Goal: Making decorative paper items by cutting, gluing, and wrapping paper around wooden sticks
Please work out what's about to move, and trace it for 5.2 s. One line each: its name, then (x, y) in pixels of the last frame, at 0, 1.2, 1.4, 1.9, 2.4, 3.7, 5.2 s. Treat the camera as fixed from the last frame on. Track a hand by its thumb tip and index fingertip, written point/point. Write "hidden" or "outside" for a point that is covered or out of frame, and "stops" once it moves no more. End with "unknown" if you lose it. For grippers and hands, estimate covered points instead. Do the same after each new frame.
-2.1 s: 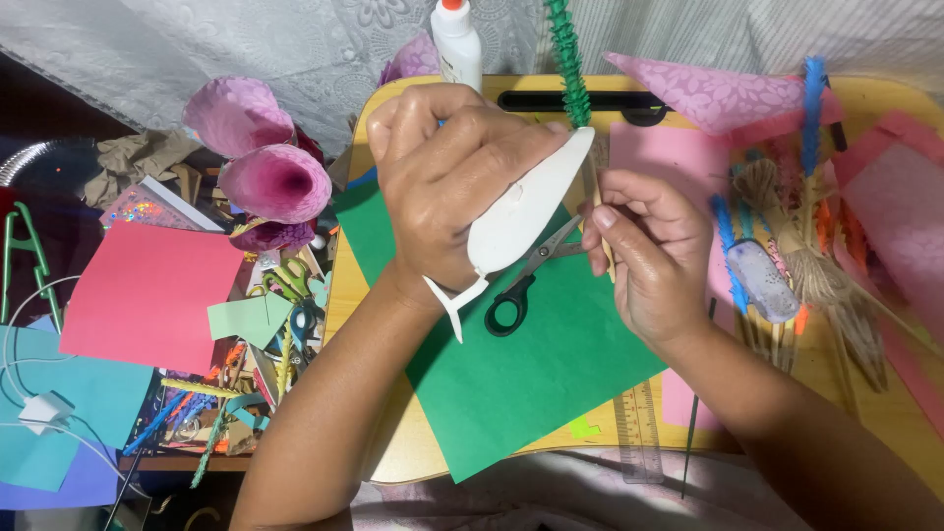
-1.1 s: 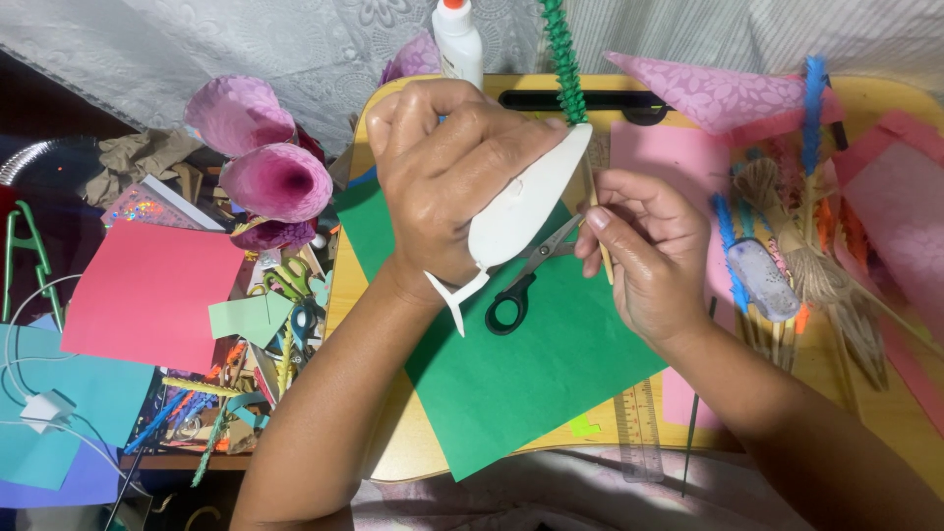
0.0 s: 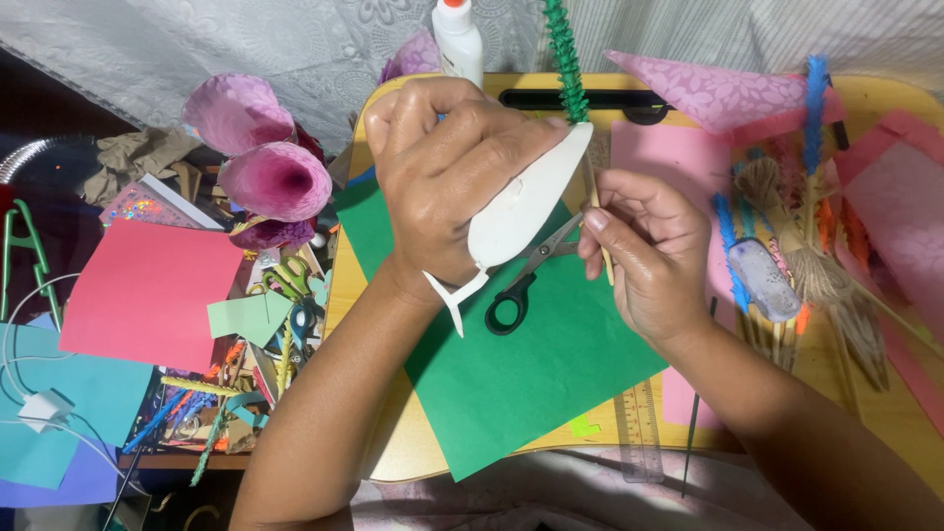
wooden stick with green frilled paper: (580, 118) (578, 125) (583, 121) (576, 116) (579, 121) (592, 123) (640, 97)
champagne glass paper cutout: (524, 201) (529, 209) (525, 206) (529, 199) (527, 204) (510, 197) (521, 245)
left hand: (537, 148)/(563, 125) (556, 166)/(578, 143) (543, 163)/(567, 134) (541, 147)/(566, 124) (535, 156)/(568, 133) (526, 141)/(553, 122) (561, 166)/(563, 165)
right hand: (590, 216)/(592, 185) (597, 214)/(600, 188) (598, 211)/(600, 178) (593, 213)/(597, 179) (593, 211)/(598, 180) (605, 206)/(599, 177) (629, 176)/(615, 144)

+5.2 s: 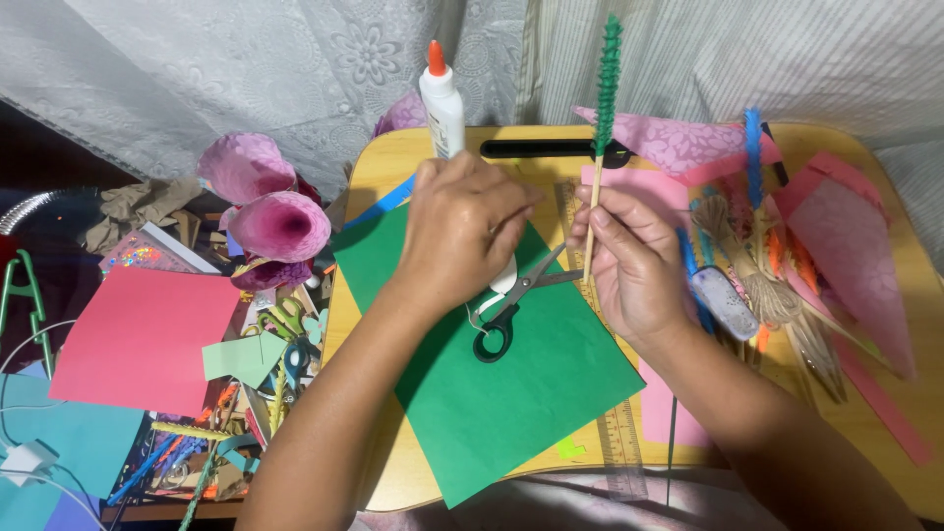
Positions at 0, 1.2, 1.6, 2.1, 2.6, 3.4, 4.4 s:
wooden stick with green frilled paper: (600, 148) (609, 162) (586, 143) (587, 145) (629, 158) (620, 156) (599, 178)
left hand: (535, 207)/(536, 206) (579, 244)/(577, 240) (566, 221)/(559, 216) (564, 217)/(553, 214) (579, 238)/(569, 234) (589, 244)/(563, 250) (575, 246)/(568, 250)
right hand: (595, 214)/(582, 187) (586, 217)/(565, 205) (591, 215)/(581, 181) (587, 219)/(583, 183) (579, 219)/(574, 198) (579, 223)/(561, 209) (574, 223)/(569, 208)

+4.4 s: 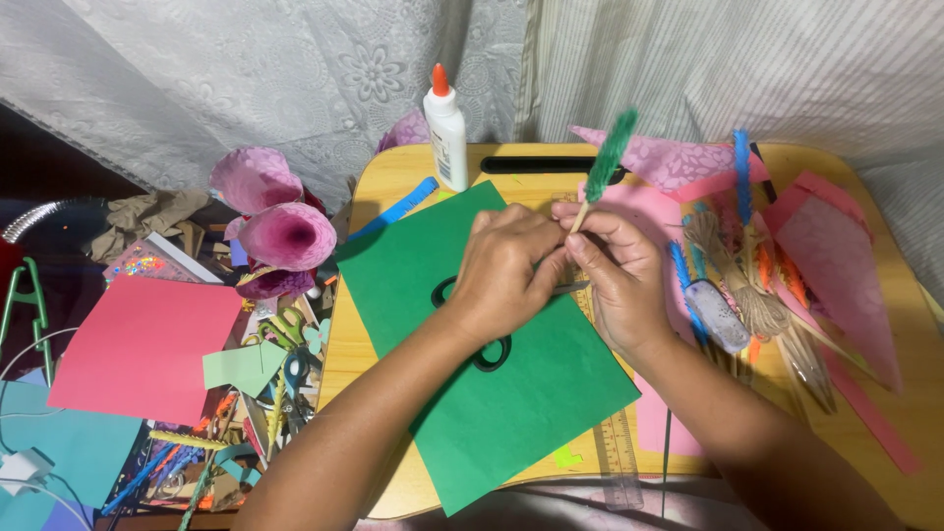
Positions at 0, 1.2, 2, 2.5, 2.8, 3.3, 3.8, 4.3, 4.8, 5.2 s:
wooden stick with green frilled paper: (594, 192) (628, 173) (650, 171) (664, 160) (659, 160) (599, 177) (656, 165) (607, 176) (566, 217) (558, 240)
champagne glass paper cutout: hidden (541, 237) (570, 319) (572, 321) (573, 319) (548, 286) (565, 229) (532, 220) (358, 168) (350, 196)
left hand: (572, 256)/(565, 259) (548, 232)/(549, 187) (532, 263)/(537, 246) (584, 319)/(572, 253) (577, 291)/(568, 277) (555, 227)/(557, 208) (593, 251)/(577, 170) (569, 235)/(565, 222) (419, 161)/(428, 169) (421, 178)/(425, 166)
right hand: (571, 233)/(566, 219) (571, 235)/(575, 215) (584, 229)/(580, 204) (602, 214)/(600, 202) (599, 215)/(596, 204) (554, 251)/(557, 238) (589, 215)/(597, 218) (557, 243)/(555, 235) (568, 256)/(538, 234) (566, 267)/(526, 251)

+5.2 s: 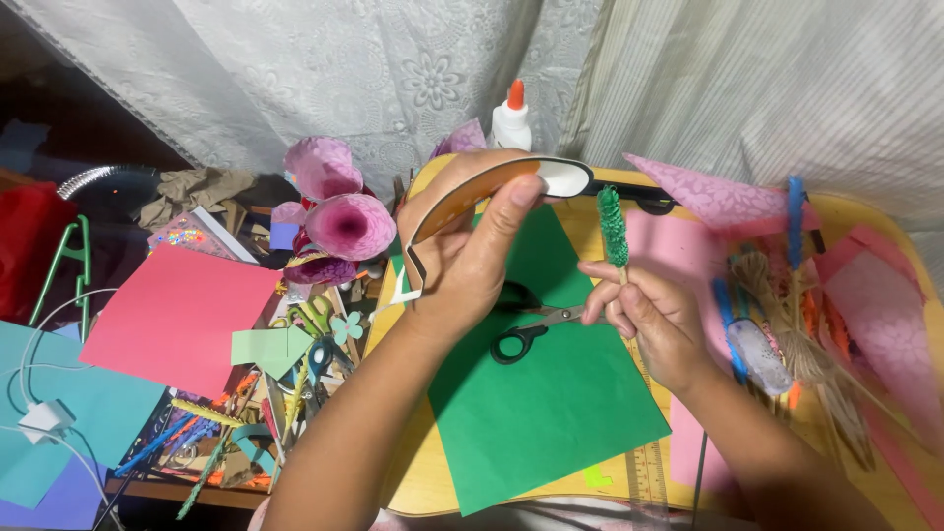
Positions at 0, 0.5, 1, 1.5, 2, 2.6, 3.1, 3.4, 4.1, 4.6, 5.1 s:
wooden stick with green frilled paper: (619, 260) (620, 245) (625, 240) (629, 239) (628, 240) (628, 240) (627, 240) (626, 240) (623, 245) (621, 243) (616, 241)
champagne glass paper cutout: (475, 189) (481, 195) (500, 212) (511, 214) (509, 223) (509, 224) (504, 218) (514, 225) (498, 218) stops
left hand: (533, 181)/(536, 170) (535, 181)/(546, 158) (549, 185)/(563, 164) (556, 190)/(573, 169) (549, 206)/(573, 179) (551, 204)/(573, 180) (546, 198)/(567, 172) (552, 206)/(578, 182) (547, 194)/(569, 173) stops
right hand: (626, 287)/(584, 267) (627, 276)/(604, 266) (631, 264)/(627, 258) (633, 258)/(637, 258) (633, 255)/(634, 265) (635, 259)/(625, 264) (635, 259)/(620, 264) (634, 260)/(625, 264) (638, 267)/(616, 269) (638, 267)/(613, 260) (634, 265)/(610, 259)

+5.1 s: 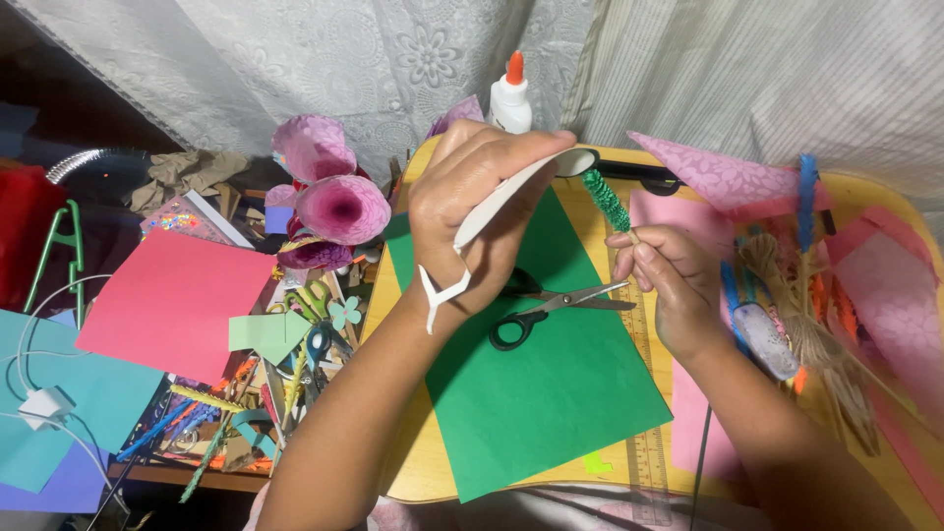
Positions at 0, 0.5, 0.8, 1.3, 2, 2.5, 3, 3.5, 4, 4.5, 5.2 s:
wooden stick with green frilled paper: (621, 223) (619, 225) (626, 221) (622, 220) (698, 176) (673, 185) (645, 192) (643, 220) (637, 230) (646, 233) (646, 239)
champagne glass paper cutout: (500, 192) (507, 189) (501, 163) (500, 158) (544, 253) (525, 230) stops
bundle of jute twine: (785, 305) (785, 305) (785, 305) (785, 305) (785, 305) (785, 305) (785, 305) (785, 305) (764, 271) (731, 303) (689, 299)
left hand: (545, 168)/(567, 146) (551, 167)/(568, 144) (540, 160)/(548, 138) (544, 160)/(545, 134) (539, 272)/(599, 212) (664, 266)/(644, 277) (663, 256)/(655, 277) (661, 265)/(634, 286) (653, 266)/(644, 283) (663, 268)/(633, 287) (664, 271)/(639, 291)
right hand: (640, 248)/(614, 241) (639, 249)/(614, 243) (644, 245)/(620, 238) (641, 246)/(617, 241) (684, 219)/(666, 197) (658, 222)/(638, 209) (697, 202)/(684, 182) (818, 248)/(820, 255) (791, 312)/(782, 272) (850, 339)/(872, 337) (860, 345)/(882, 352)

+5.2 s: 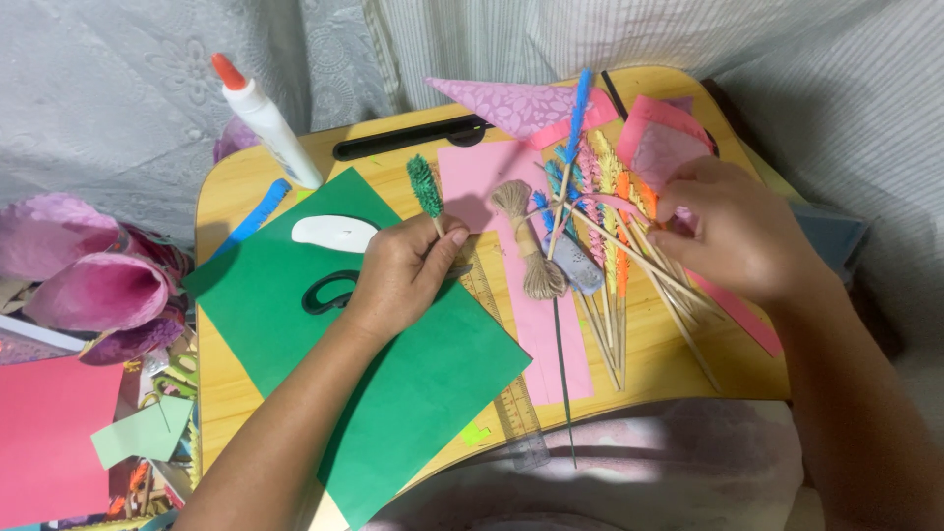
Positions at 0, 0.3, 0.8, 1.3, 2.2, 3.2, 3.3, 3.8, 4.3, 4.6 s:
bunch of colorful paper-wrapped sticks: (608, 239) (608, 239) (593, 218) (589, 239) (592, 234) (592, 233) (594, 233) (613, 233) (605, 246) (602, 245)
right hand: (660, 231)/(677, 231) (640, 265)/(656, 273) (596, 272)/(582, 262) (583, 232)/(572, 217) (595, 262)/(621, 273) (591, 260)/(611, 262) (598, 259)/(618, 256) (638, 238)/(677, 249) (653, 289)/(666, 298) (610, 343)/(629, 295)

